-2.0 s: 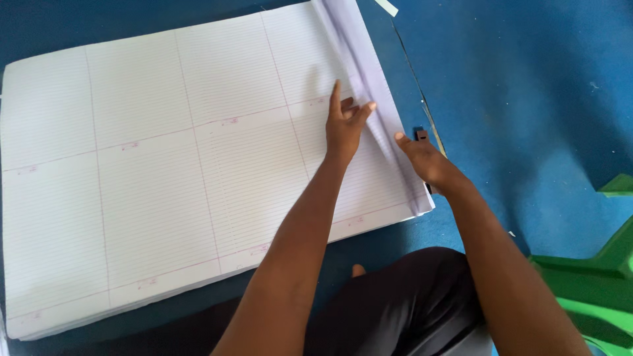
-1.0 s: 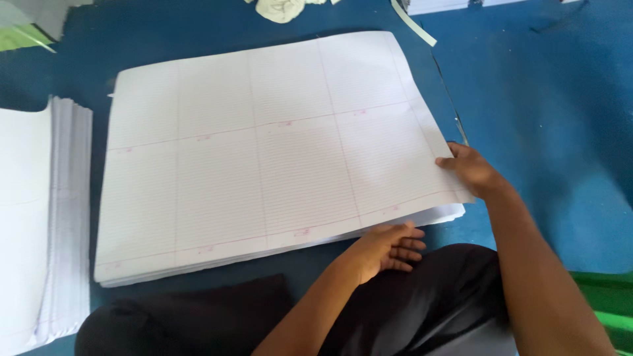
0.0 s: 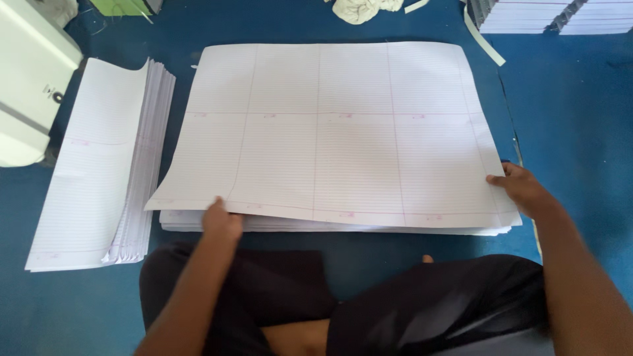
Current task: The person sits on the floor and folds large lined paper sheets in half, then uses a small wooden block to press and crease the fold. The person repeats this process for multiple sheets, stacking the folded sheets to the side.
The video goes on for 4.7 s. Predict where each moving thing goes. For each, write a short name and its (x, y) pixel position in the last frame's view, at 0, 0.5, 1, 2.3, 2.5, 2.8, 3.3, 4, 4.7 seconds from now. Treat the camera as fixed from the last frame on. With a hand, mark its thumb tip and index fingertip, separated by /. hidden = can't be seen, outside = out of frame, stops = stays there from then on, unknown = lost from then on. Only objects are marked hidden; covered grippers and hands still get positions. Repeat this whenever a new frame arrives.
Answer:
large lined paper sheet: (318, 124) (311, 122) (305, 121) (338, 122) (349, 119) (344, 118) (321, 119) (304, 118) (283, 121)
left hand: (239, 204)/(216, 193) (160, 190)/(158, 192) (168, 150)/(169, 157) (201, 159)/(199, 159) (212, 157)/(211, 158) (213, 159)/(215, 162) (215, 162)/(204, 160) (229, 155)/(220, 147) (235, 142)/(228, 149)
right hand: (485, 176)/(490, 171) (480, 174)/(487, 170) (467, 134)/(478, 146) (507, 133)/(516, 144) (508, 113)/(515, 127) (472, 104)/(481, 110) (362, 126)/(371, 135) (271, 147)/(279, 151) (228, 151)/(234, 153)

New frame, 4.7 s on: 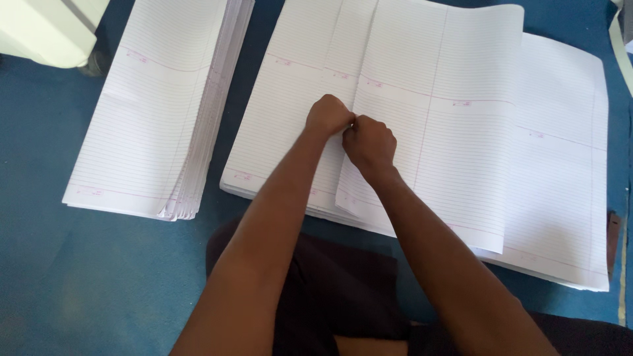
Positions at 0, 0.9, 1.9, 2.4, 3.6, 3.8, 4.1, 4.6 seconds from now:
large lined paper sheet: (430, 114) (405, 109) (401, 111) (399, 111) (417, 116) stops
small dark wooden block: (613, 243) (613, 243) (613, 243) (613, 243) (613, 243) (613, 243) (613, 243) (629, 256)
left hand: (353, 119)/(342, 124) (327, 113)/(316, 110) (322, 114)/(309, 107) (309, 112)/(303, 100) (370, 144)/(376, 105) (371, 145)/(381, 107) (372, 130)/(393, 111) (373, 131)/(394, 113)
right hand: (351, 131)/(354, 134) (484, 130)/(507, 118) (490, 134)/(502, 117) (481, 135)/(499, 115) (544, 172)/(559, 157) (590, 189)/(605, 180) outside (618, 257)/(628, 262)

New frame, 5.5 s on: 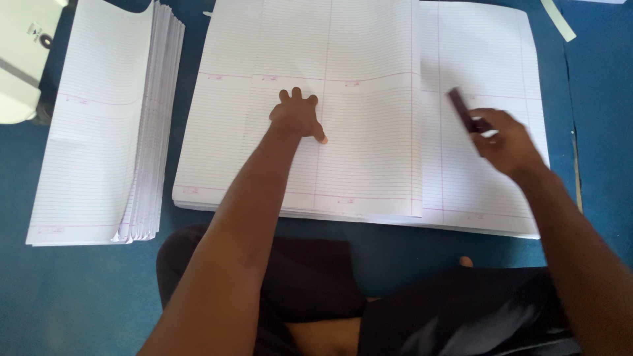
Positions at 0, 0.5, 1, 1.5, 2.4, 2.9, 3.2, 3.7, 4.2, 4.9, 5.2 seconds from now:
large lined paper sheet: (336, 97) (335, 95) (335, 89) (333, 84) (331, 67) (333, 62) (335, 64) (336, 70) (333, 80) (330, 92) (329, 92)
small dark wooden block: (467, 117) (397, 159) (418, 146) (419, 76) (409, 1) outside outside outside (416, 40) (416, 137) (412, 192)
left hand: (321, 144)/(310, 105) (321, 143)/(311, 102) (322, 142)/(319, 89) (321, 136)/(323, 85) (320, 121)/(321, 72) (320, 114)/(321, 67) (323, 117)/(323, 68) (323, 122)/(323, 73) (321, 131)/(317, 81) (318, 138)/(310, 103) (316, 140)/(306, 103)
right hand: (472, 136)/(467, 112) (422, 170)/(394, 160) (436, 163)/(414, 152) (432, 97)/(418, 87) (421, 34)/(411, 17) (417, 8)/outside (419, 4)/outside (426, 33)/(413, 17) (432, 75)/(412, 60) (430, 146)/(405, 133) (431, 197)/(400, 179)

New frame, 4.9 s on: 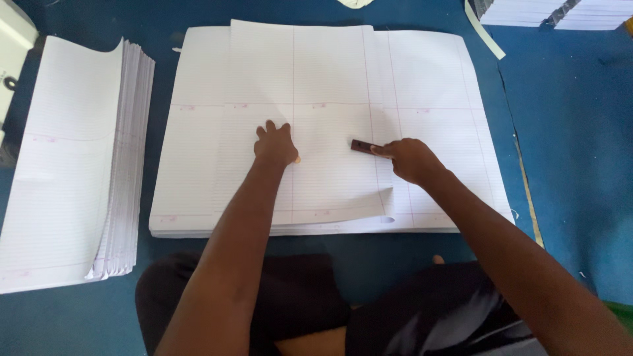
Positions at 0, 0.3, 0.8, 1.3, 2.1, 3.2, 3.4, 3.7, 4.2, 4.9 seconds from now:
small dark wooden block: (378, 151) (375, 212) (385, 260) (369, 268) (417, 171) (338, 160) stops
left hand: (296, 159)/(285, 128) (294, 161)/(282, 128) (296, 164)/(281, 129) (295, 165)/(279, 131) (260, 149)/(255, 135) (219, 135)/(216, 138) (233, 133)/(228, 135) (249, 136)/(245, 136) (254, 138)/(253, 133) (265, 139)/(263, 135)
right hand: (397, 158)/(373, 149) (403, 204)/(373, 190) (408, 230)/(375, 218) (406, 234)/(377, 220) (452, 168)/(454, 150) (375, 135)/(384, 134) (381, 129)/(388, 131) (359, 110)/(369, 117) (345, 128)/(338, 118) (333, 139)/(350, 109)

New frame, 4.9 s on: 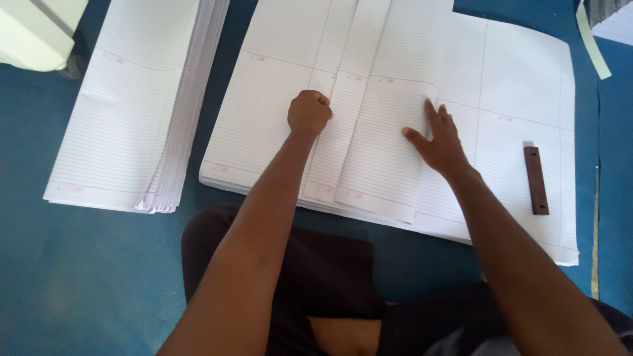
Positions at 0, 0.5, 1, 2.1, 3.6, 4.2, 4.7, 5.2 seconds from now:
large lined paper sheet: (384, 97) (383, 96) (384, 94) (383, 94) (372, 92) (365, 92) stops
small dark wooden block: (536, 180) (536, 180) (536, 180) (536, 180) hidden (507, 169) (406, 121) (385, 151)
left hand: (329, 114)/(328, 110) (338, 108)/(334, 110) (344, 114)/(338, 110) (346, 110)/(338, 111) (337, 112)/(340, 104) (335, 118)/(338, 98) (333, 121)/(349, 97) (334, 117)/(348, 99)
right hand: (404, 132)/(429, 104) (393, 125)/(416, 98) (391, 124)/(411, 98) (376, 134)/(405, 102) (495, 162)/(518, 138) (504, 178)/(514, 150) (423, 135)/(403, 117) (403, 170)/(376, 158)

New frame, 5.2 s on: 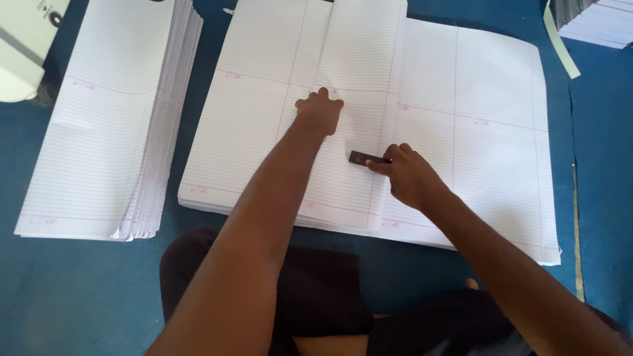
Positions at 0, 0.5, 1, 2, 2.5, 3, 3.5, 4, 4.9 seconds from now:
large lined paper sheet: (353, 104) (351, 105) (347, 108) (349, 117) (352, 120) (353, 118) (355, 115) stops
small dark wooden block: (377, 162) (383, 157) (383, 136) (391, 82) (397, 45) (398, 18) (399, 10) (396, 36) (393, 103)
left hand: (325, 126)/(338, 108) (319, 134)/(335, 111) (314, 138)/(332, 110) (319, 142)/(334, 114) (326, 138)/(336, 116) (328, 136)/(337, 111) (328, 134)/(337, 110) (326, 129)/(336, 110) (316, 139)/(338, 108)
right hand: (396, 175)/(368, 164) (396, 170)/(372, 157) (392, 151)/(370, 138) (394, 98)/(380, 87) (407, 68)/(388, 50) (406, 40)/(393, 21) (410, 34)/(396, 15) (411, 58)/(390, 41) (403, 117)/(381, 101)

